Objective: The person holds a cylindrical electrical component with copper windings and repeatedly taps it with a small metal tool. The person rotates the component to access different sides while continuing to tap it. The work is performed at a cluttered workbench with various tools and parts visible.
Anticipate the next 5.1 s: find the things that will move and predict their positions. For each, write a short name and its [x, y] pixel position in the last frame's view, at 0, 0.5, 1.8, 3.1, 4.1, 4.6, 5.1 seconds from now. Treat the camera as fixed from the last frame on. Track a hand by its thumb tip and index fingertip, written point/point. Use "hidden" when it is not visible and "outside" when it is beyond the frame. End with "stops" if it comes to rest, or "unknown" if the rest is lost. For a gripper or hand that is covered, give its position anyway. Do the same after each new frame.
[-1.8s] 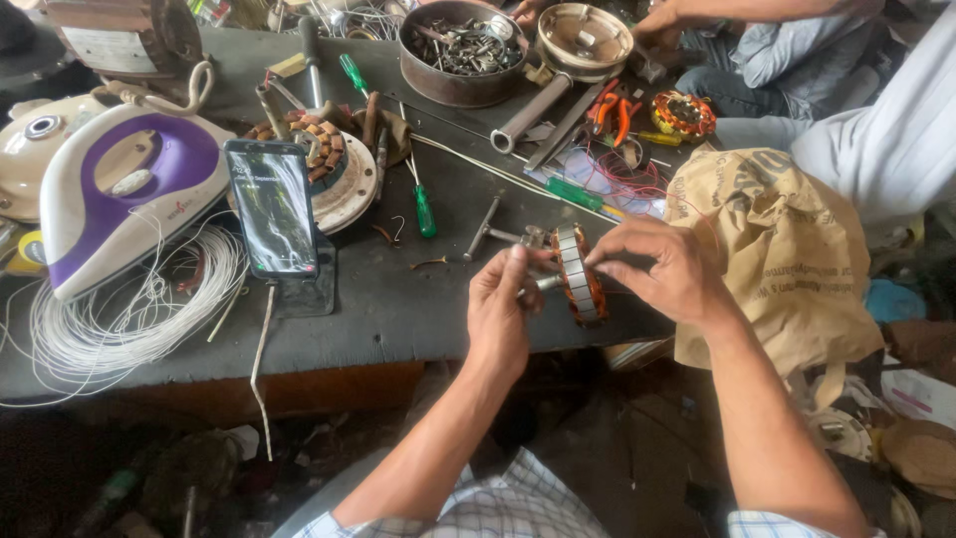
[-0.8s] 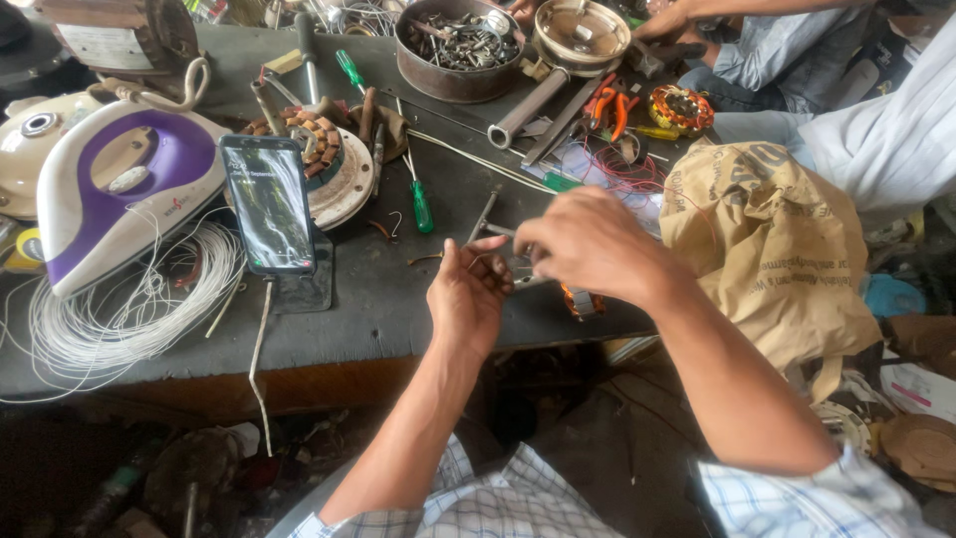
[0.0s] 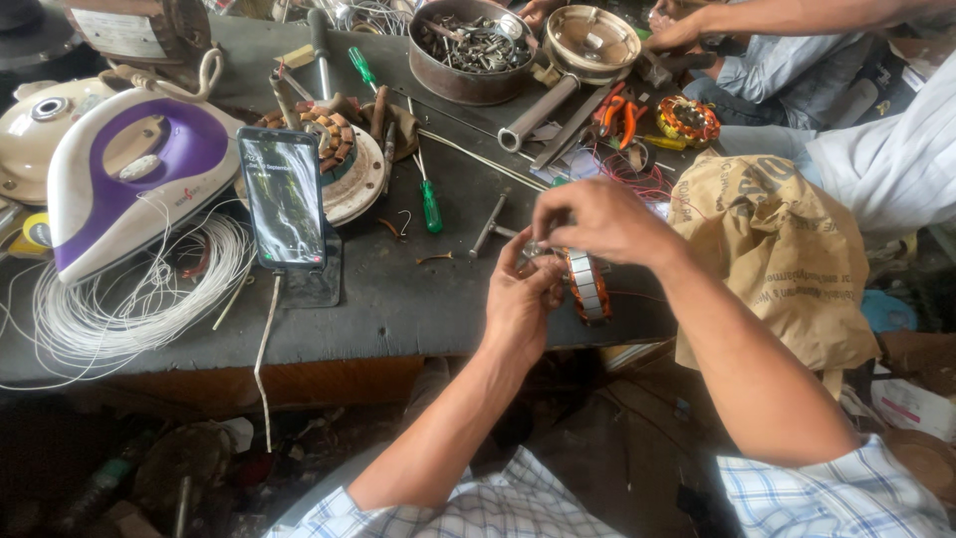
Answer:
thin copper wire: [538, 244] [598, 259] hidden [586, 245] [596, 236] [554, 241] [517, 245]
left hand: [559, 263]/[534, 226] [554, 255]/[535, 225] [465, 230]/[504, 237] [562, 267]/[539, 232] [445, 243]/[508, 250] [411, 252]/[473, 236] [555, 264]/[527, 231]
right hand: [552, 242]/[543, 234] [609, 268]/[605, 255] [583, 242]/[579, 226] [588, 250]/[591, 237] [607, 247]/[603, 229] [529, 270]/[518, 263] [528, 245]/[518, 238]

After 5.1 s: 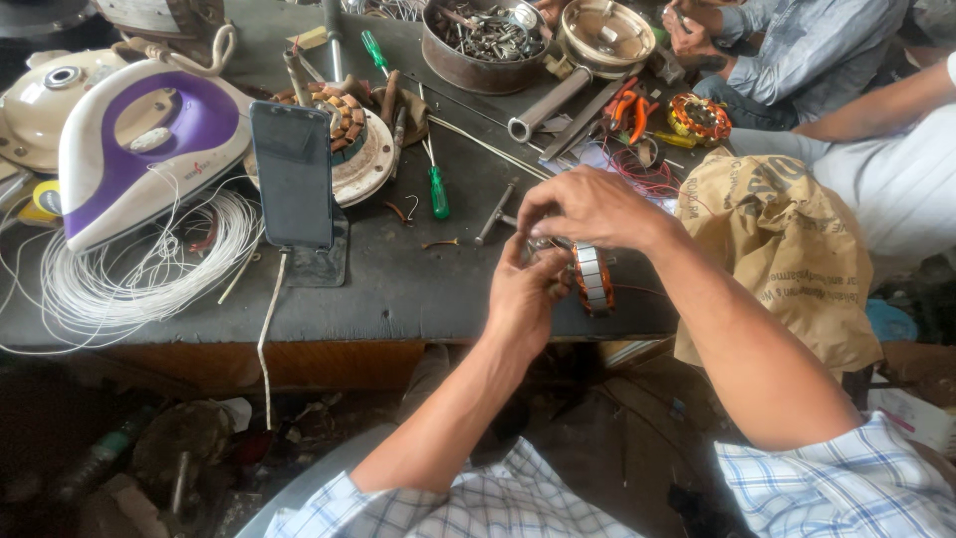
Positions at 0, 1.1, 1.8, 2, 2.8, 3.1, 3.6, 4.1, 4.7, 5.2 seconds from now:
copper-wound motor stator on a shaft: [592, 276] [598, 262] [598, 282] [598, 282] [593, 271] [590, 264] [601, 259] [607, 272] [607, 272] [595, 283]
thin copper wire: [527, 233] [606, 258] hidden hidden [539, 223] [584, 219] [613, 258] [601, 254] [556, 246] [521, 240]
left hand: [564, 253]/[537, 220] [542, 245]/[541, 214] [516, 246]/[527, 225] [503, 240]/[514, 222] [559, 246]/[543, 221] [563, 257]/[540, 221] [516, 226]/[547, 220] [484, 228]/[531, 234] [444, 218]/[490, 215] [543, 249]/[532, 227]
right hand: [538, 233]/[529, 226] [617, 266]/[612, 255] [588, 241]/[582, 227] [546, 255]/[538, 242] [544, 223]/[538, 213] [584, 221]/[587, 214] [622, 265]/[620, 251] [608, 263]/[610, 245] [542, 260]/[537, 252] [532, 243]/[527, 235]

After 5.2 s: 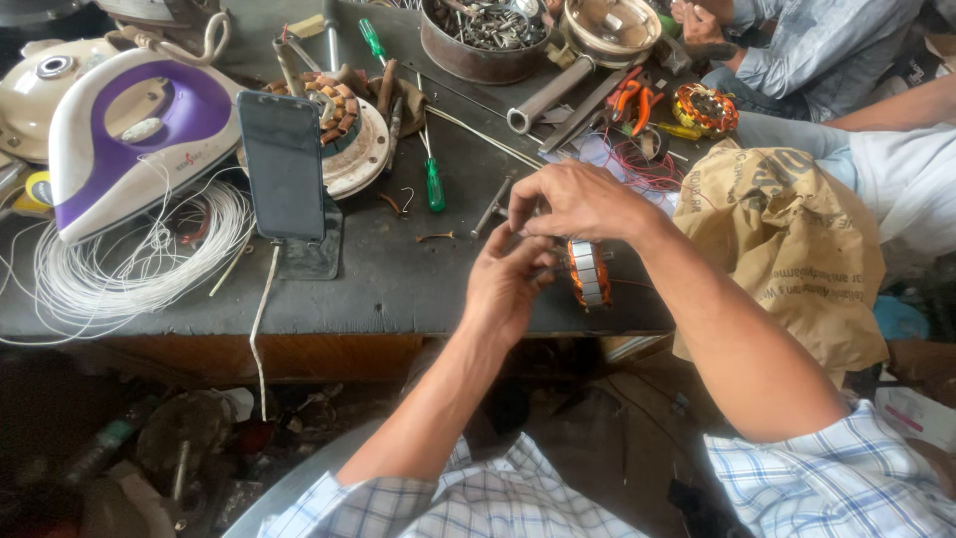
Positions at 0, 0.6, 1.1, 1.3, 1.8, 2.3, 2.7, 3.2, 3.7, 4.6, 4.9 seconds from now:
thin copper wire: [518, 230] [592, 225] [602, 249] [601, 248] [557, 239] [516, 231] [555, 210] [598, 251] [572, 240] [527, 223] [583, 218]
left hand: [540, 240]/[530, 217] [563, 246]/[539, 205] [494, 216]/[540, 205] [482, 222]/[538, 222] [456, 221]/[506, 214] [521, 246]/[523, 223] [559, 248]/[538, 213] [521, 226]/[537, 204] [482, 225]/[514, 226] [557, 245]/[542, 218] [560, 246]/[537, 208]
right hand: [529, 234]/[525, 225] [608, 232]/[602, 231] [613, 254]/[610, 246] [610, 257]/[608, 245] [551, 247]/[546, 238] [528, 231]/[518, 224] [565, 219]/[558, 210] [610, 257]/[606, 247] [598, 233]/[594, 221] [534, 226]/[529, 213] [592, 227]/[591, 218]

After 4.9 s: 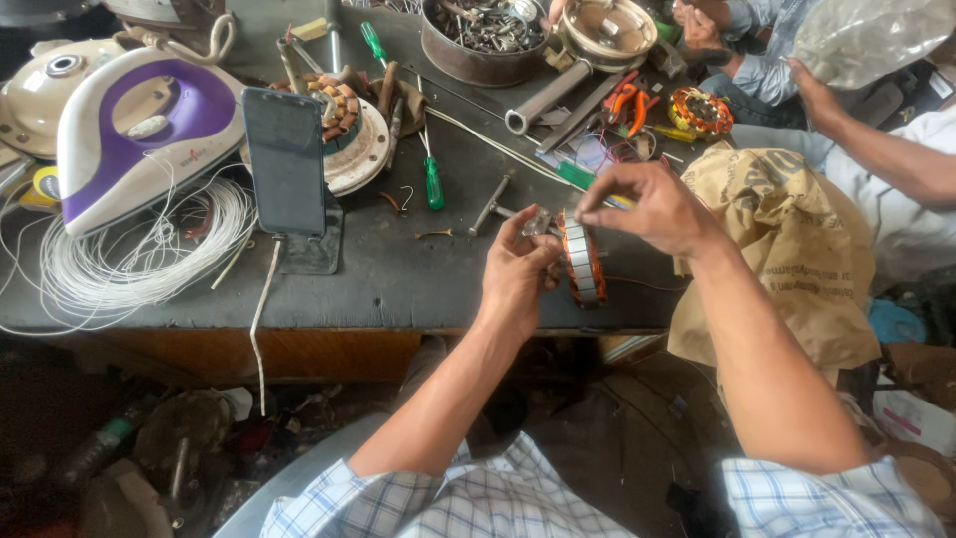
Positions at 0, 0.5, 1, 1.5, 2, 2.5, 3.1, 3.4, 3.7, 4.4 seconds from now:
copper-wound motor stator on a shaft: [581, 259] [594, 263] [594, 263] [594, 263] [586, 272] [586, 260] [602, 256] [602, 257] [594, 257] [580, 254]
thin copper wire: [580, 217] [595, 242] [602, 233] [558, 231] [522, 228] [589, 217] [604, 241] [605, 249] hidden hidden
left hand: [557, 245]/[535, 208] [503, 219]/[531, 202] [485, 221]/[531, 230] [444, 206]/[487, 198] [554, 244]/[535, 216] [563, 248]/[537, 201] [575, 257]/[553, 195] [568, 266]/[549, 205] [569, 260]/[554, 199] [550, 257]/[533, 204]
right hand: [588, 225]/[588, 217] [608, 248]/[599, 234] [610, 239]/[605, 230] [541, 244]/[529, 240] [529, 232]/[522, 225] [600, 227]/[592, 215] [609, 246]/[611, 232] [608, 255]/[612, 239] [592, 277]/[601, 249] [602, 255]/[612, 230]

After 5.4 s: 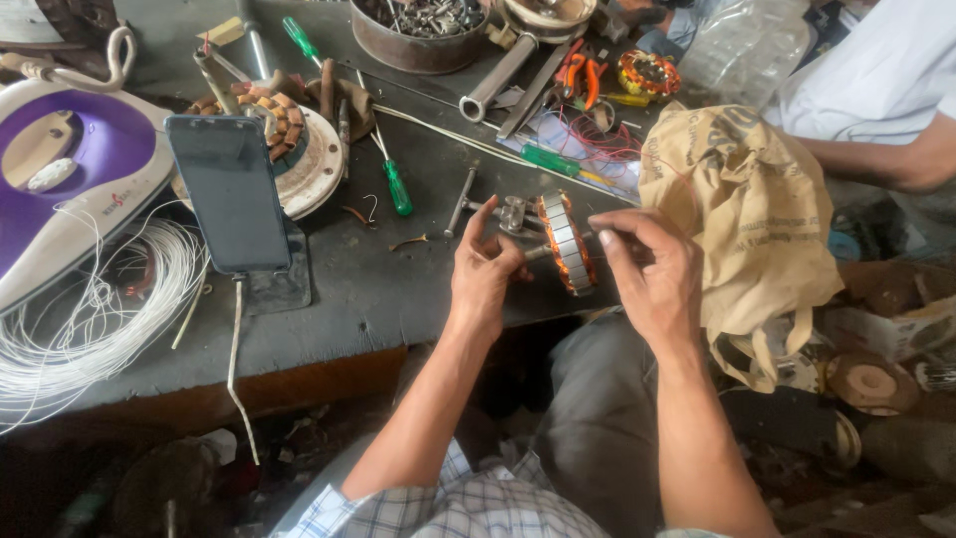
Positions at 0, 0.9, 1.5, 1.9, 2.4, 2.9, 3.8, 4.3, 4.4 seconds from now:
copper-wound motor stator on a shaft: [566, 244] [569, 269] [564, 254] [561, 244] [565, 238] [569, 246] [569, 246] [558, 244] [555, 242]
thin copper wire: [596, 226] [533, 220] [497, 216] [559, 199] [581, 233] [588, 215] [503, 224] [532, 204] [541, 203]
left hand: [520, 257]/[495, 201] [503, 249]/[464, 206] [542, 239]/[512, 206] [541, 237]/[505, 203] [503, 214]/[526, 202] [462, 219]/[507, 216] [504, 229]/[494, 204] [531, 231]/[517, 201] [530, 227]/[519, 199]
right hand: [610, 236]/[602, 222] [522, 240]/[509, 235] [502, 214]/[499, 204] [570, 197]/[570, 192] [587, 239]/[585, 229] [592, 219]/[587, 207] [512, 229]/[506, 218] [534, 208]/[534, 197] [547, 212]/[550, 199]

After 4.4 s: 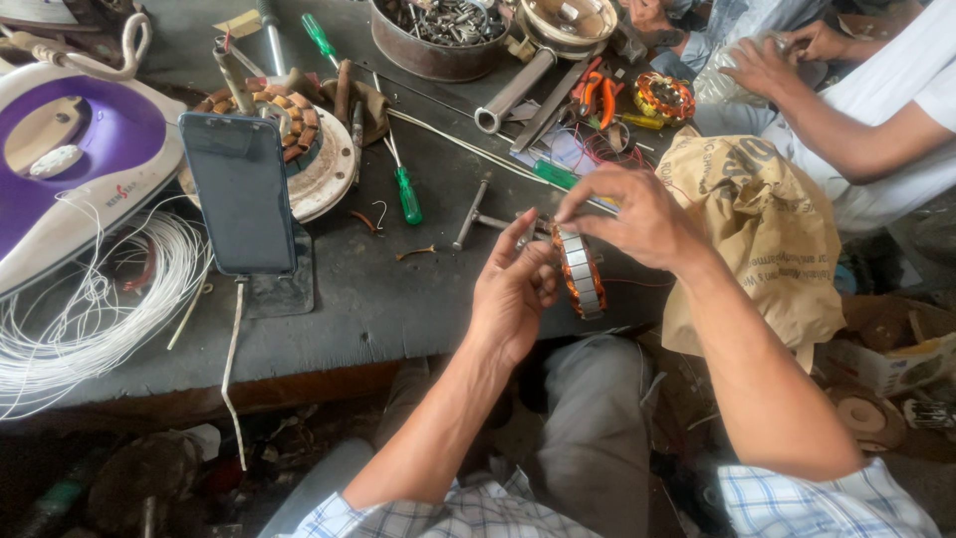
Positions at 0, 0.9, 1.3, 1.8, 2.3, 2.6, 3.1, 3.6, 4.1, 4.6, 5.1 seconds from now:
copper-wound motor stator on a shaft: [578, 271] [584, 265] [591, 264] [610, 279] [610, 279] [610, 279] [610, 279] [581, 281] [580, 274] [579, 278] [579, 270]
thin copper wire: [559, 221] [598, 232] [603, 255] [597, 260] [600, 253] [565, 251] [509, 248] [528, 232] [556, 220] [555, 234] [593, 254]
left hand: [545, 245]/[533, 213] [553, 257]/[525, 215] [557, 256]/[532, 215] [480, 230]/[522, 219] [474, 233]/[518, 237] [453, 223]/[496, 224] [495, 237]/[507, 219] [552, 263]/[526, 223] [562, 258]/[526, 214] [557, 259]/[528, 219] [540, 247]/[530, 218]
right hand: [564, 230]/[568, 218] [602, 238]/[606, 226] [612, 269]/[616, 262] [607, 266]/[604, 259] [610, 258]/[607, 250] [560, 261]/[559, 243] [519, 250]/[510, 243] [540, 234]/[531, 222] [560, 227]/[562, 213] [560, 238]/[564, 225] [598, 257]/[600, 247]

